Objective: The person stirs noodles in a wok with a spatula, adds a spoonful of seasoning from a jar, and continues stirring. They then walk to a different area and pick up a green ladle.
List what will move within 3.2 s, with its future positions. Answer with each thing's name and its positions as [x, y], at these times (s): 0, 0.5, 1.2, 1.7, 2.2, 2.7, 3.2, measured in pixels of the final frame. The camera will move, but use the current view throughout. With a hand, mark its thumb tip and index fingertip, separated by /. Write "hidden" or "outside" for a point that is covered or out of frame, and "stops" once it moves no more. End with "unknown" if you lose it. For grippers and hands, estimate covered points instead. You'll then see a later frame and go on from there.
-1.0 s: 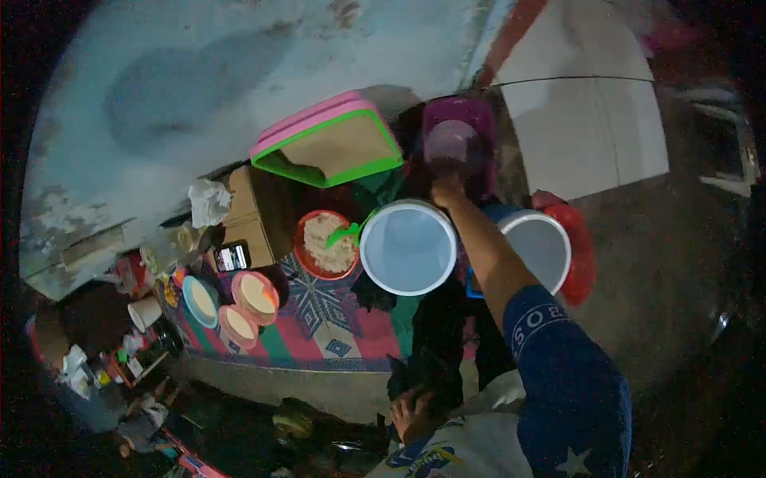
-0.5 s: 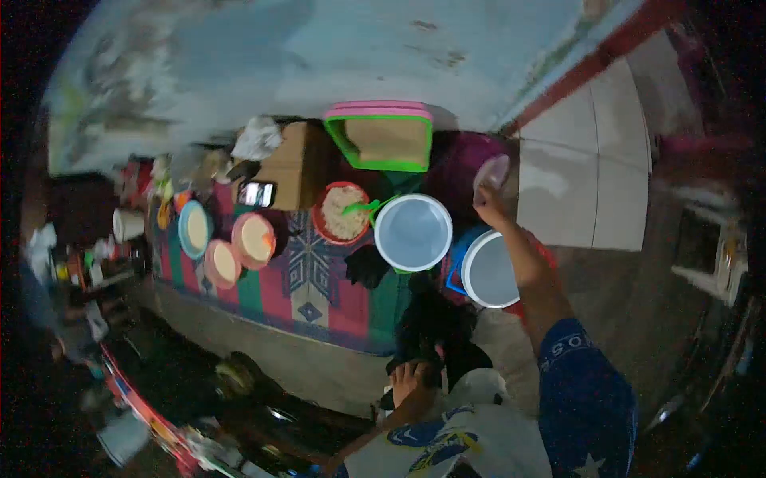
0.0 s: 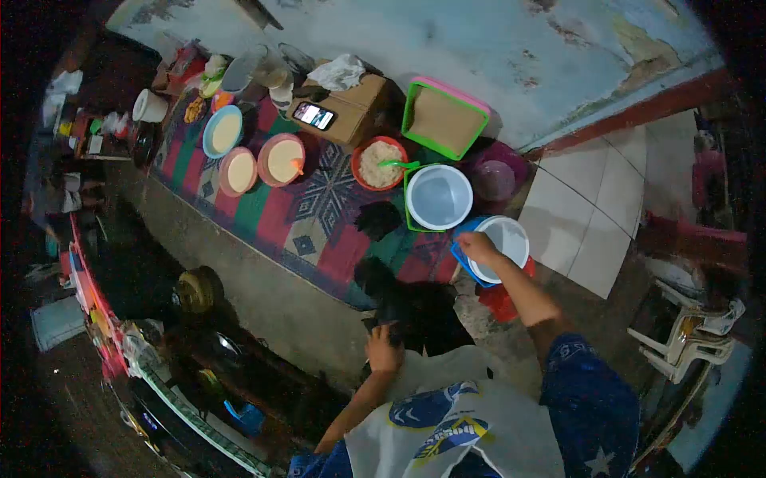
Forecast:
green plastic ladle: [395, 164] [391, 163] [392, 192] [495, 343] [521, 435] [629, 414] [643, 437]
black cloth: [383, 325] [342, 333] [340, 325] [463, 394] [571, 433] [636, 444] [655, 436]
left hand: [402, 346]/[394, 327] [359, 352]/[355, 337] [352, 345]/[348, 331] [381, 313]/[386, 299] [505, 379]/[512, 365] [638, 447]/[629, 448] [657, 437]/[658, 433]
right hand: [459, 244]/[457, 240] [401, 172]/[400, 169] [390, 206]/[389, 210] [482, 383]/[487, 381] [508, 460]/[504, 456] [627, 437]/[628, 430] [646, 447]/[646, 444]

